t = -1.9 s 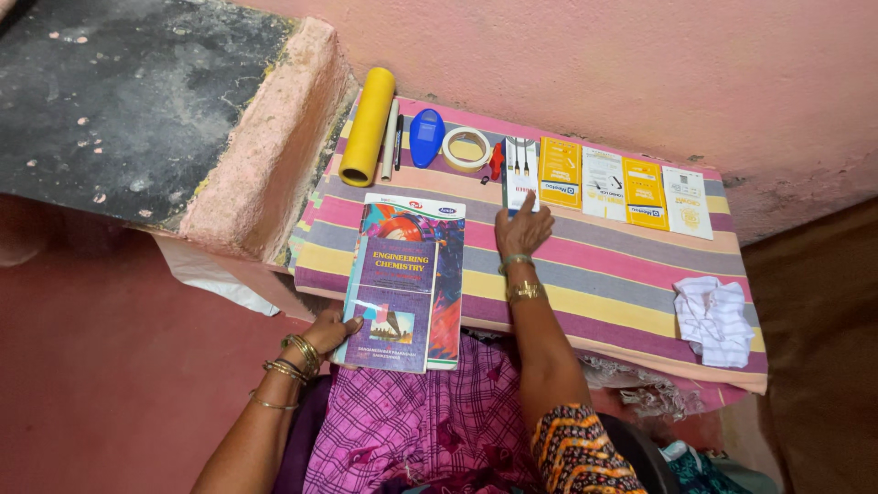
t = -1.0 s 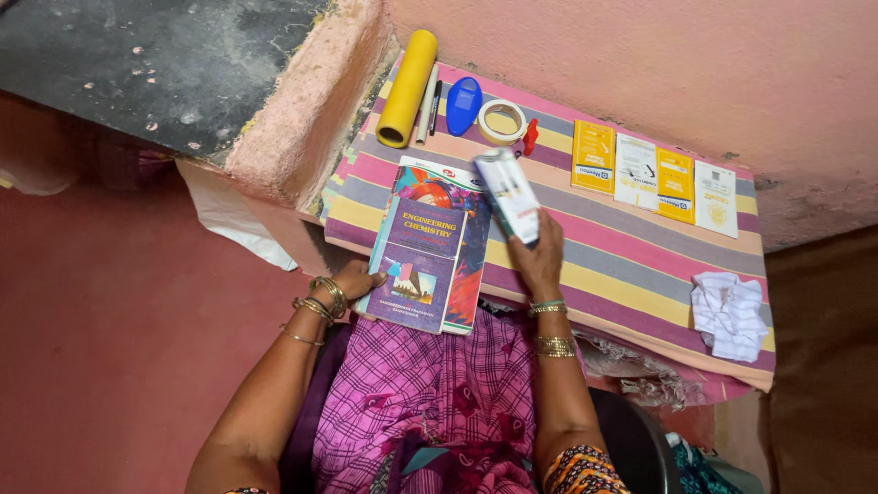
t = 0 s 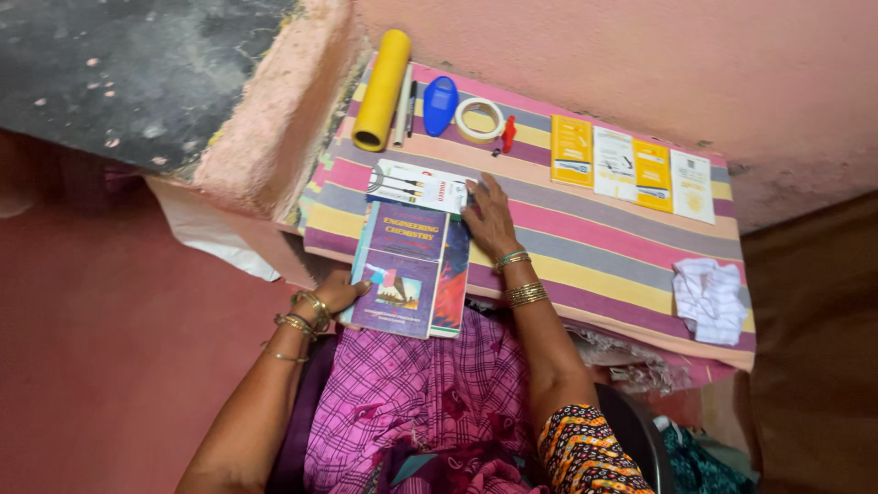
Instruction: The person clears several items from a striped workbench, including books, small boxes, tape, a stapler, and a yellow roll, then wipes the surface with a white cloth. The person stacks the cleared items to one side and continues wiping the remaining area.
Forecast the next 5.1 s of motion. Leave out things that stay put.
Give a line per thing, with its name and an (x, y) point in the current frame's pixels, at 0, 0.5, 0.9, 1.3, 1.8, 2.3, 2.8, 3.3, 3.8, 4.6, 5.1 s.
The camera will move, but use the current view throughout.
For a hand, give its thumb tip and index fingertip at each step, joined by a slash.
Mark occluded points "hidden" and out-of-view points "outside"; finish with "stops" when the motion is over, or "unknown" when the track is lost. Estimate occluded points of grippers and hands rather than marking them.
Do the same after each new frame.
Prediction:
yellow padded packet: (572, 151) (572, 151) (580, 150) (566, 180) (518, 228) (394, 265) (398, 267) (394, 257) (390, 264) stops
left hand: (369, 283)/(367, 291) (369, 287)/(370, 294) (370, 288)/(369, 296) (371, 285)/(369, 291) (370, 280)/(368, 289) (367, 280)/(368, 288) (370, 281)/(366, 286) (371, 267)/(372, 290) (371, 281)/(366, 302) (371, 278)/(372, 304) (367, 284)/(362, 310)
right hand: (468, 210)/(473, 184) (543, 203)/(551, 188) (544, 194)/(561, 181) (543, 214)/(550, 209) (507, 265)/(509, 261) (369, 328)/(378, 307) (401, 323)/(403, 297) (386, 316)/(391, 286) (483, 250)/(499, 226) (577, 204)/(604, 195) (580, 208)/(608, 199)

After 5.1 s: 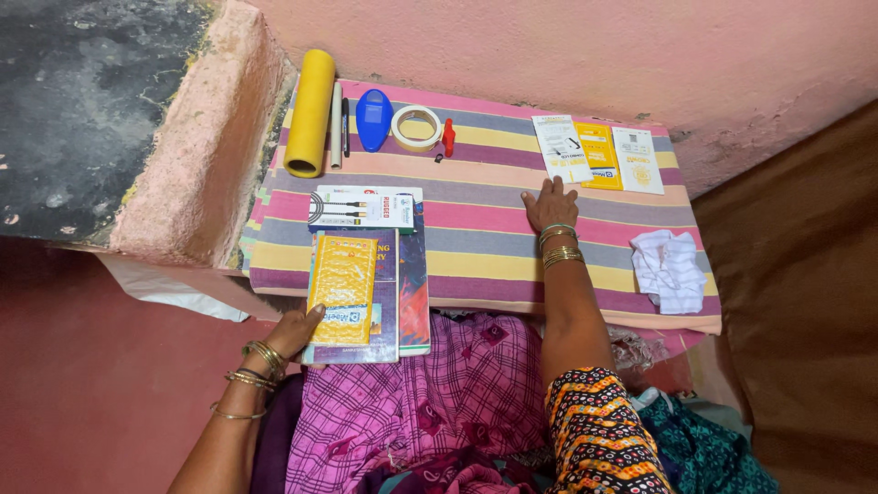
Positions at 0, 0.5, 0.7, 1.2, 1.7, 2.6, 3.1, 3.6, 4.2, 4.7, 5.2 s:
yellow padded packet: (342, 290) (341, 286) (341, 288) (342, 285) (341, 289) (339, 287) (340, 288) (335, 281) (337, 280) (337, 275) (311, 261)
white printed packet: (561, 148) (560, 142) (562, 145) (560, 144) (560, 149) (553, 141) (552, 150) (505, 217) (457, 261) (366, 265) (325, 283)
left hand: (322, 307)/(322, 334) (321, 305)/(322, 333) (320, 308)/(322, 335) (320, 306)/(322, 334) (321, 307)/(323, 333) (319, 305)/(322, 332) (319, 307)/(319, 332) (315, 299)/(321, 322) (315, 298)/(316, 319) (306, 290)/(309, 308) (308, 289)/(310, 304)
right hand: (524, 194)/(550, 181) (526, 192)/(548, 186) (525, 192)/(552, 181) (530, 195)/(550, 192) (529, 197)/(554, 172) (520, 191)/(530, 171) (522, 194)/(542, 182) (480, 245)/(484, 254) (464, 302)/(451, 275) (400, 308)/(380, 286) (328, 340)/(321, 309)

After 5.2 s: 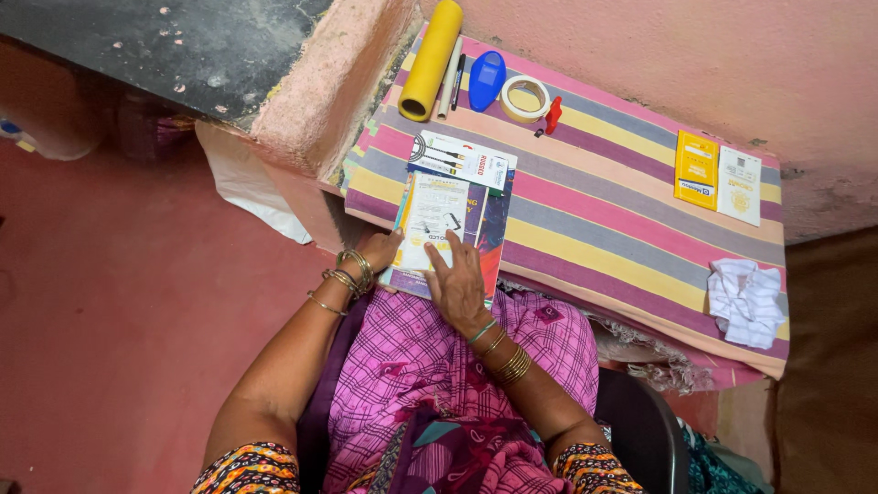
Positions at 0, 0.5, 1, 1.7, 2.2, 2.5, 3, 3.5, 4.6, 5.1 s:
yellow padded packet: (697, 170) (697, 170) (697, 170) (697, 170) (713, 169) (710, 169) (706, 172) (638, 217) (527, 218) (438, 223)
left hand: (401, 229)/(394, 245) (403, 230)/(395, 250) (406, 241)/(401, 265) (409, 239)/(409, 264) (410, 239)/(407, 268) (411, 238)/(408, 268) (408, 241)/(407, 267) (402, 246)/(393, 273) (406, 235)/(395, 254) (403, 232)/(398, 248)
right hand: (427, 273)/(429, 244) (417, 276)/(426, 248) (509, 241)/(526, 218) (661, 202)/(682, 193) (667, 200)/(697, 197) (666, 202)/(690, 196) (665, 205)/(693, 200) (616, 245)/(618, 243) (536, 257)/(557, 231) (445, 258)/(460, 226)

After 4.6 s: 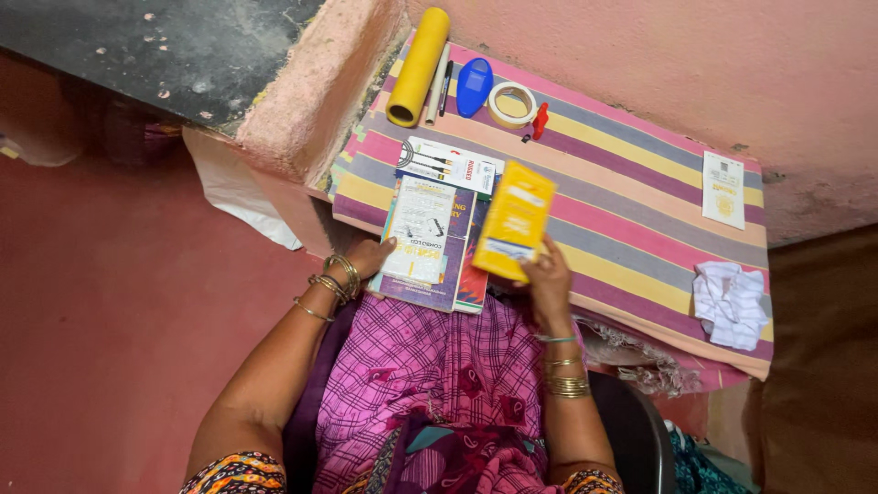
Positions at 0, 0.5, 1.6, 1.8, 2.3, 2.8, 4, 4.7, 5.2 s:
yellow padded packet: (514, 222) (424, 228) (419, 233) (426, 233) (430, 239) (429, 236) (426, 236) (417, 236) (413, 231)
white packet with gold crown print: (723, 189) (723, 189) (723, 189) (723, 189) (723, 189) (723, 189) (612, 229) (627, 209) (550, 213)
left hand: (395, 240)/(384, 259) (392, 237)/(388, 253) (394, 249)/(385, 271) (395, 250)/(392, 273) (398, 255)/(399, 278) (396, 253)/(399, 276) (396, 251)/(393, 275) (390, 250)/(387, 274) (388, 247)/(384, 266)
right hand: (522, 260)/(543, 234) (432, 262)/(447, 231) (481, 248)/(492, 232) (582, 230)/(608, 220) (678, 234)/(712, 222) (683, 223)/(711, 215) (585, 263)/(594, 250) (618, 236)/(653, 228) (561, 251)/(567, 236)

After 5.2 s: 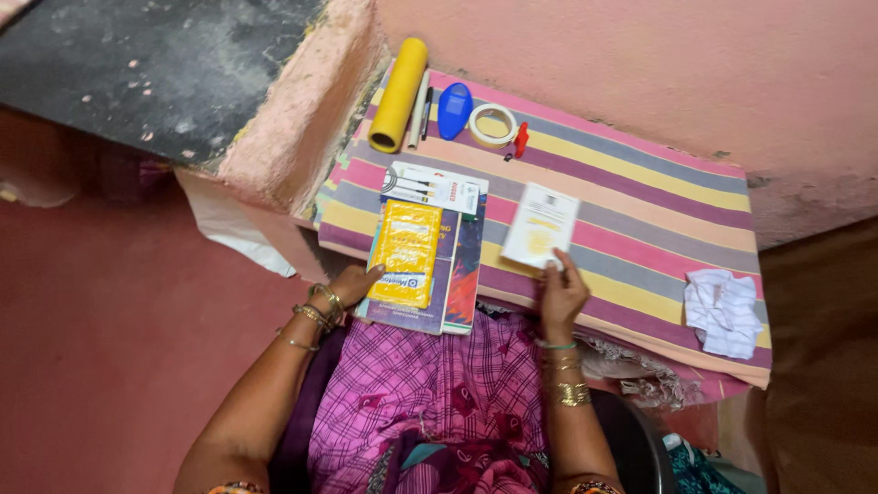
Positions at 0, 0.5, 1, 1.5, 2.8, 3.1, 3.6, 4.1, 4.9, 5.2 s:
yellow padded packet: (406, 252) (384, 248) (387, 238) hidden hidden hidden hidden hidden hidden hidden
white packet with gold crown print: (540, 228) (410, 251) (412, 251) (411, 249) (420, 254) (419, 257) stops
white cloth: (723, 312) (723, 312) (723, 312) (723, 312) (716, 291) (608, 252) (584, 237) (569, 243) (557, 217) (573, 175)
right hand: (550, 266)/(555, 251) (427, 293)/(428, 272) (421, 293)/(424, 273) (419, 297)/(422, 277) (695, 302)/(720, 283) (610, 273)/(609, 247) (585, 259)/(589, 230) (537, 283)/(528, 262) (563, 253)/(548, 236) (576, 211)/(566, 188)

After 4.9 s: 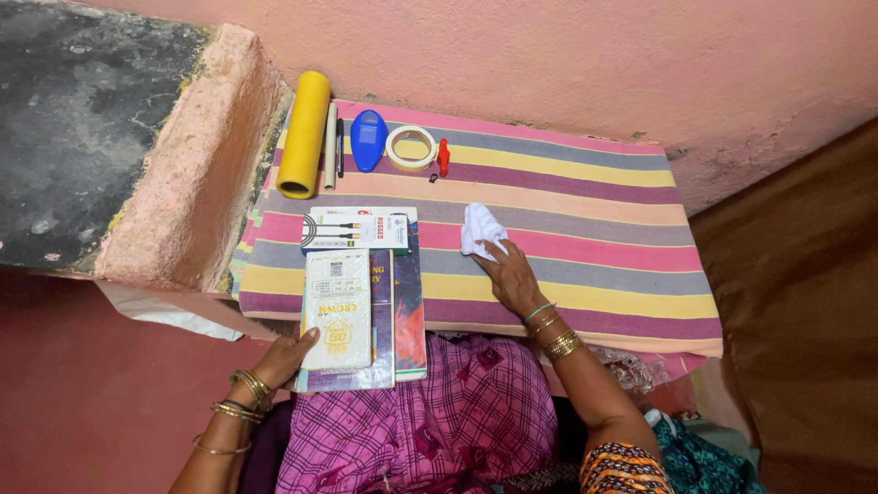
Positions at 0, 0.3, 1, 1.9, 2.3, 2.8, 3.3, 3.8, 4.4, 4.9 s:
white cloth: (481, 232) (491, 185) (569, 165) (661, 303) (467, 295) (630, 273) (624, 278) stops
white tape roll: (410, 148) (410, 148) (410, 148) (410, 148) (410, 148) (410, 148) (410, 148) (410, 148) (399, 151) (337, 262)
left hand: (316, 332)/(322, 354) (318, 333)/(323, 356) (316, 331)/(327, 352) (317, 332)/(318, 352) (316, 326)/(320, 351) (316, 329)/(319, 353) (315, 329)/(313, 350) (313, 324)/(315, 345) (316, 319)/(320, 336) (310, 322)/(314, 345)
right hand: (494, 269)/(476, 254) (501, 221)/(485, 200) (555, 190)/(564, 166) (625, 309)/(651, 295) (503, 337)/(474, 309) (615, 284)/(618, 269) (482, 262)/(486, 239) (391, 177)/(390, 156) (384, 175)/(381, 170) (344, 297)/(319, 289)

